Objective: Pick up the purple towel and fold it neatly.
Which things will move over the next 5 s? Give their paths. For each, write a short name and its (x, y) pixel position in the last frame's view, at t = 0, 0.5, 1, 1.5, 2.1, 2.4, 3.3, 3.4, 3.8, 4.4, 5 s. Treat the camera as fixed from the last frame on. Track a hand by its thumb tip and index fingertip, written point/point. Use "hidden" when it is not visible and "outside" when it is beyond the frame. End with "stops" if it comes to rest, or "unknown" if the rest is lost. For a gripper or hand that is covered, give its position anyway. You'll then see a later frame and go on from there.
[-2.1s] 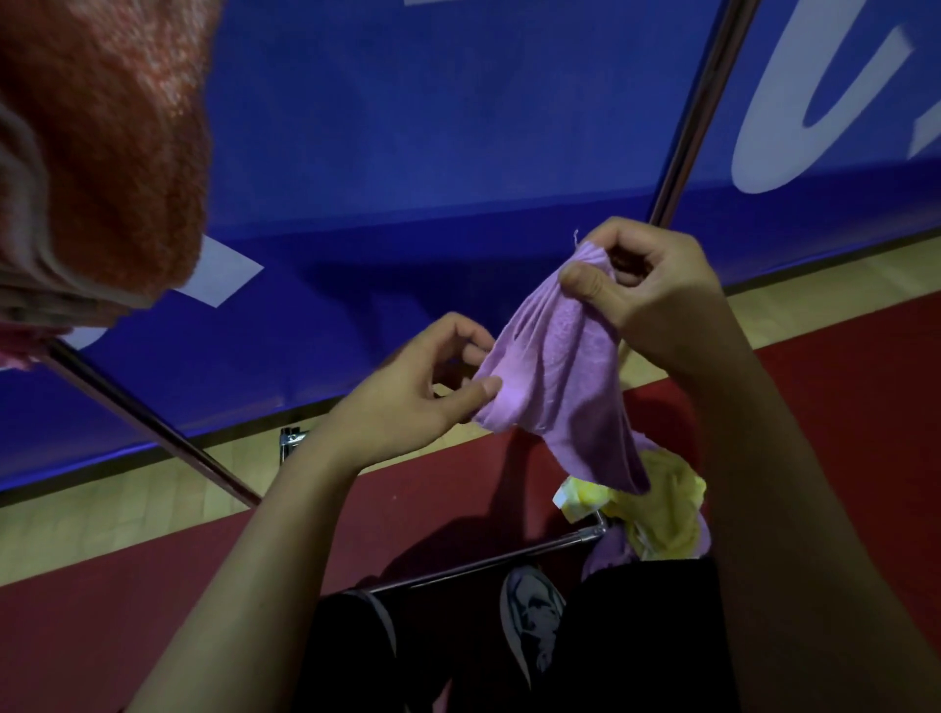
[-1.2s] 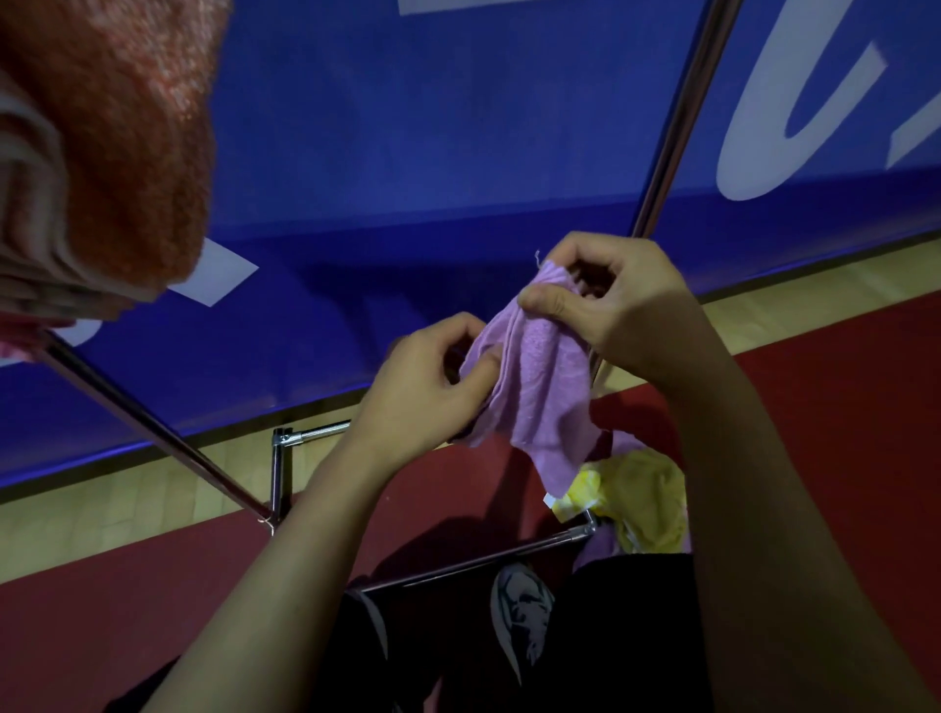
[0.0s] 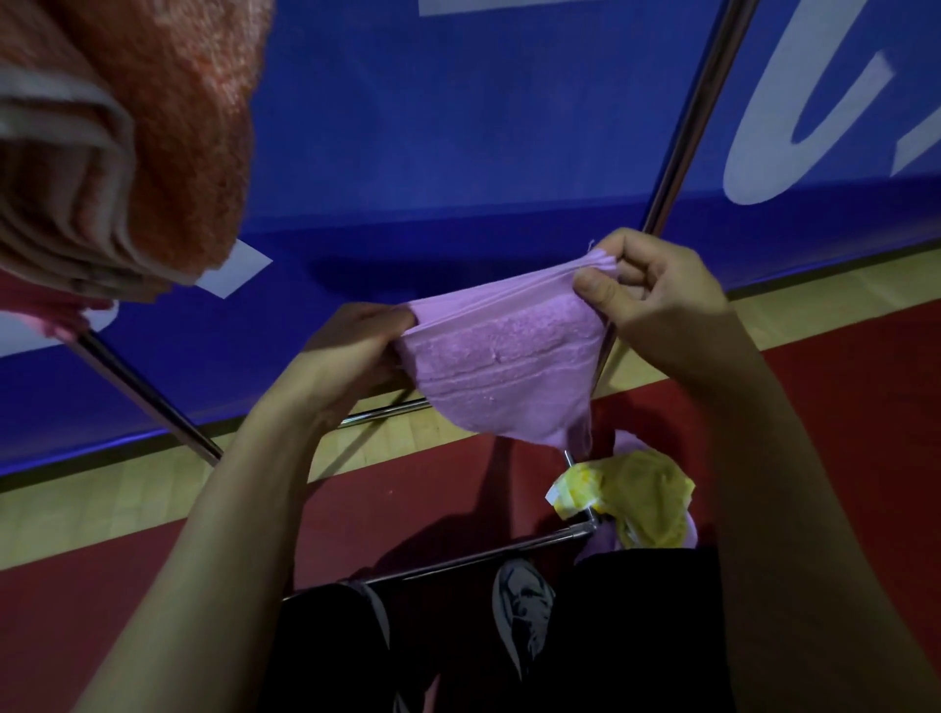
purple towel: (510, 357) (491, 384) (479, 385) (502, 329) (476, 388) (455, 377) (474, 368) (476, 371) (525, 389) (453, 414) (436, 362)
left hand: (423, 329)/(444, 341) (376, 305)/(417, 292) (381, 283)/(406, 281) (479, 400)/(470, 371) (425, 302)/(462, 284) (426, 312)/(443, 290) (426, 337)/(413, 338) (422, 332)/(406, 336) (498, 394)/(478, 325) (465, 342)/(467, 350) (403, 297)/(414, 297)
right hand: (577, 278)/(582, 287) (548, 237)/(557, 287) (533, 256)/(481, 273) (590, 204)/(529, 223) (554, 262)/(495, 305) (527, 273)/(531, 241) (515, 337)/(516, 335) (519, 326)/(527, 330) (479, 314)/(503, 322) (489, 398)/(498, 397) (518, 390)/(512, 377)

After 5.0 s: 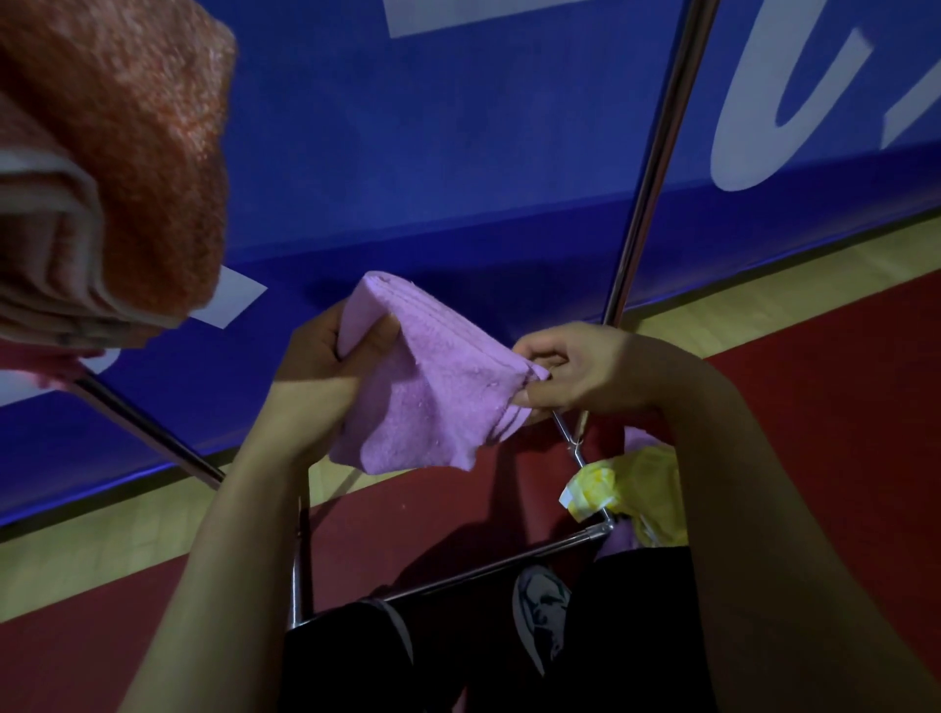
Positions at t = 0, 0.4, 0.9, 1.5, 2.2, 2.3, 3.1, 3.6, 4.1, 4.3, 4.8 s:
purple towel: (431, 379) (424, 364) (492, 397) (487, 388) (475, 396) (488, 398) (504, 374) (534, 362) (493, 396) (502, 396) (504, 541)
left hand: (392, 317)/(403, 317) (361, 300)/(375, 301) (455, 361)/(466, 349) (454, 323)/(476, 337) (445, 329)/(468, 330) (457, 327)/(482, 328) (451, 332)/(436, 321) (483, 351)/(496, 359) (467, 344)/(470, 343) (488, 400)/(490, 336) (491, 362)/(496, 276)
right hand: (515, 400)/(508, 388) (507, 321)/(496, 326) (490, 316)/(489, 331) (479, 329)/(481, 333) (489, 326)/(497, 329) (477, 332)/(496, 336) (512, 278)/(508, 302) (580, 234)/(550, 238) (549, 288)/(557, 327) (580, 334)/(582, 367) (384, 524)/(416, 332)

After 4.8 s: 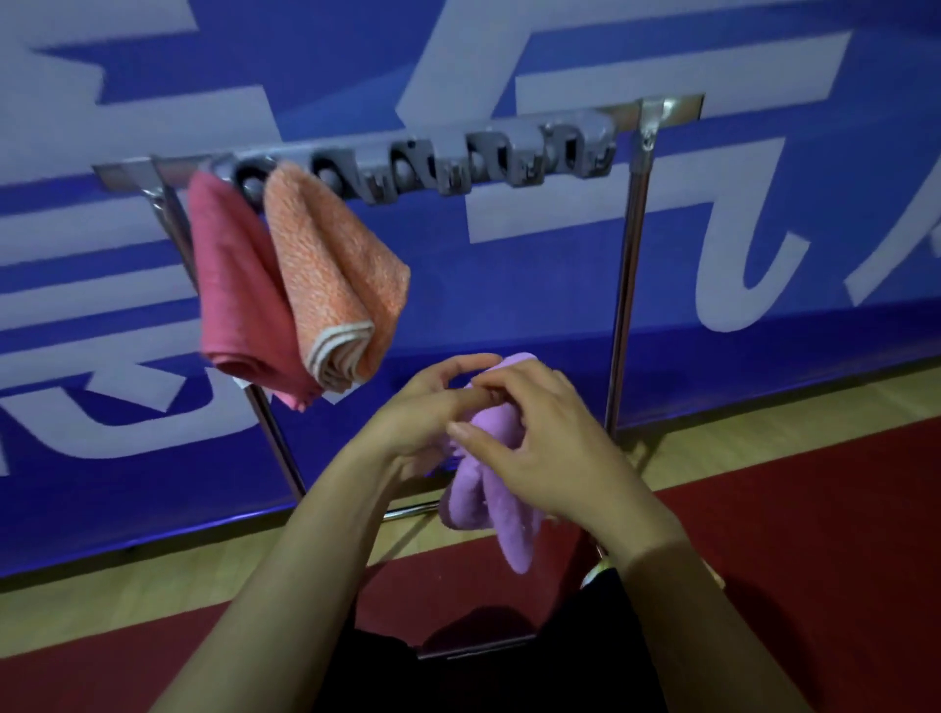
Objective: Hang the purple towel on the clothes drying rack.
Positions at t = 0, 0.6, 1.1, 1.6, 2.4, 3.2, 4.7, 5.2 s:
purple towel: (496, 468) (490, 455) (491, 457) (464, 431) (471, 340) (424, 277) (402, 305) (406, 284)
left hand: (497, 401)/(503, 369) (460, 358)/(480, 317) (472, 353)/(479, 310) (478, 327)/(459, 275) (444, 230)/(442, 253) (348, 149)/(351, 161) (442, 383)/(457, 427) (469, 395)/(479, 413)
right hand: (456, 427)/(470, 381) (493, 352)/(480, 347) (433, 343)/(424, 312) (461, 278)/(446, 311) (437, 150)/(425, 222) (372, 148)/(371, 178) (365, 208)/(371, 175) (371, 275)/(383, 259)

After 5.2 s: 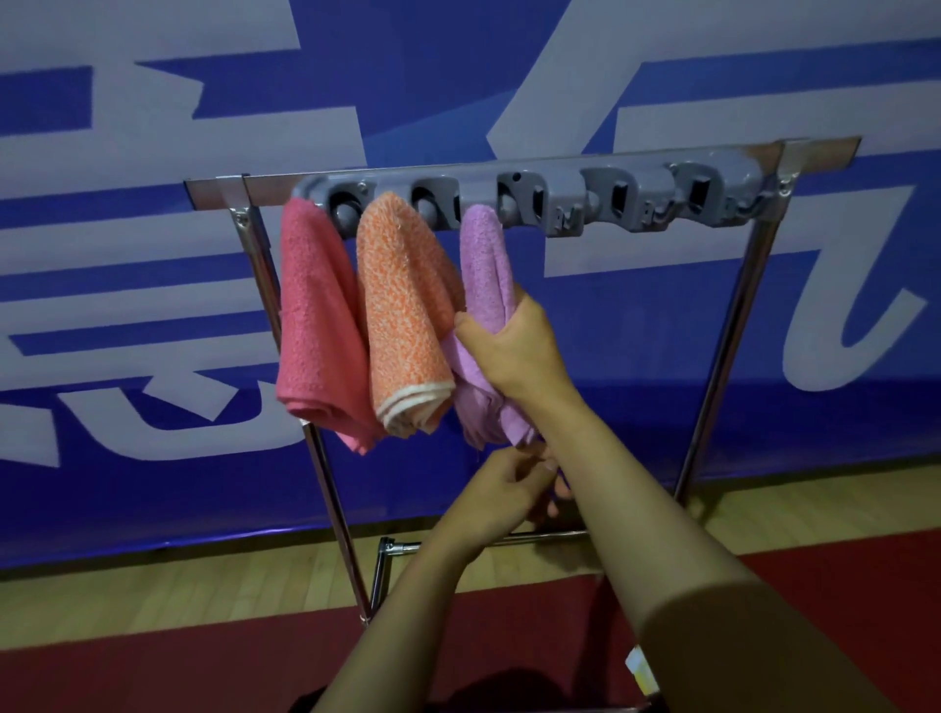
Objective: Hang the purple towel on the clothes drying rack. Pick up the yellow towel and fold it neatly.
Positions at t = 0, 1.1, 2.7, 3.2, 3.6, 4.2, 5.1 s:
purple towel: (485, 323) (470, 349) stops
yellow patterned towel: (641, 669) (641, 669) (711, 560) (572, 535) (513, 561) (528, 525) (580, 516)
left hand: (553, 459)/(566, 484) (572, 574)/(581, 594) (630, 591)/(629, 537) (554, 531)/(558, 527) (483, 487)/(490, 488) (506, 470)/(520, 476) (545, 465)/(550, 502)
right hand: (460, 317)/(473, 300) (632, 532)/(619, 534) (733, 531)/(722, 539) (585, 464)/(575, 474) unknown

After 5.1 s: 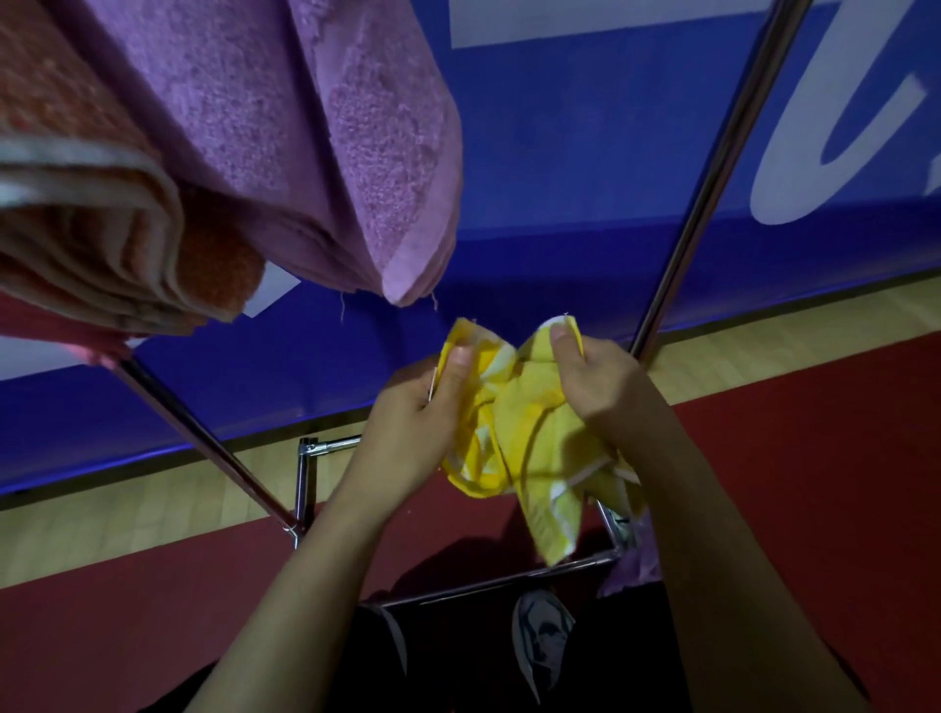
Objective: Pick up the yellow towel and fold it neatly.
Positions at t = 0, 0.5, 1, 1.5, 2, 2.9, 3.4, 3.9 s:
yellow patterned towel: (522, 423) (510, 432) (509, 484) (491, 478) (504, 497) (504, 478) (504, 485) (497, 478)
left hand: (466, 345)/(478, 398) (457, 336)/(454, 399) (493, 370)/(497, 322) (479, 360)/(488, 385) (503, 426)/(519, 372) (478, 358)/(466, 400) (485, 361)/(484, 400) (467, 358)/(478, 399)
right hand: (556, 321)/(565, 378) (544, 308)/(549, 375) (489, 357)/(480, 382) (478, 352)/(462, 356) (476, 351)/(468, 376) (480, 351)/(467, 361) (494, 353)/(473, 346) (473, 367)/(445, 337)

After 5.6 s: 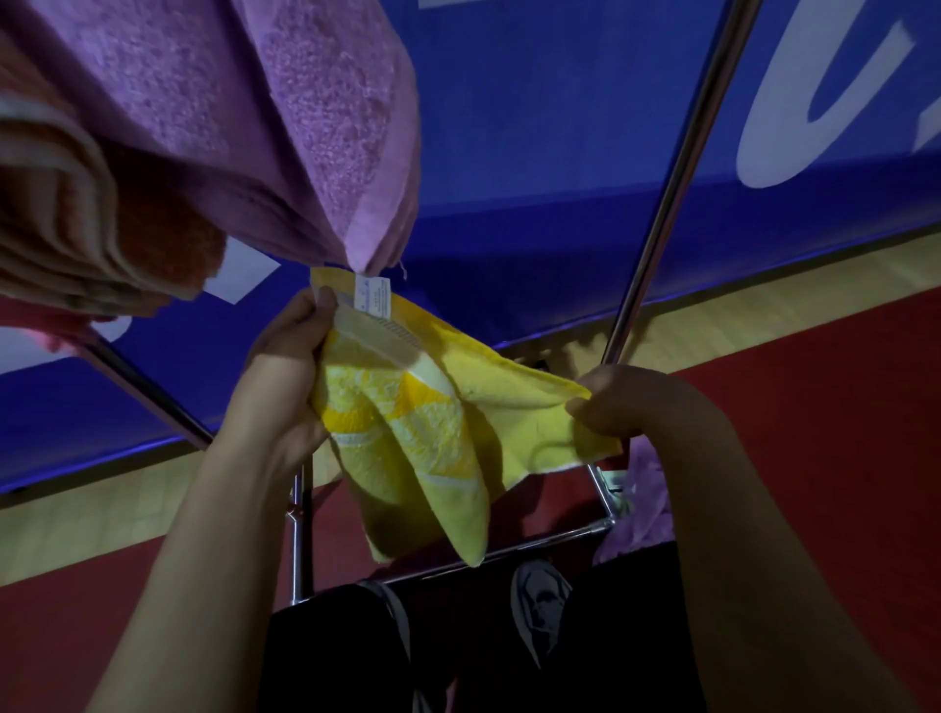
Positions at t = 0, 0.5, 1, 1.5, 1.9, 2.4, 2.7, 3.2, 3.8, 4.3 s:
yellow patterned towel: (434, 412) (432, 445) (435, 468) (460, 397) (492, 457) (489, 445) (475, 427) (494, 448) (499, 424) (496, 423)
left hand: (336, 296)/(365, 295) (416, 341)/(431, 345) (399, 314)/(406, 332) (330, 312)/(348, 316) (519, 350)/(491, 371) (439, 341)/(429, 369) (435, 356)/(450, 324) (471, 329)/(473, 352) (486, 327)/(497, 320) (485, 332)/(507, 319)
right hand: (569, 404)/(573, 415) (518, 445)/(530, 465) (538, 454)/(542, 462) (551, 314)/(539, 340) (485, 365)/(474, 372) (502, 340)/(487, 322) (532, 325)/(506, 321) (528, 338)/(506, 347) (514, 318)/(508, 321) (507, 322)/(511, 316)

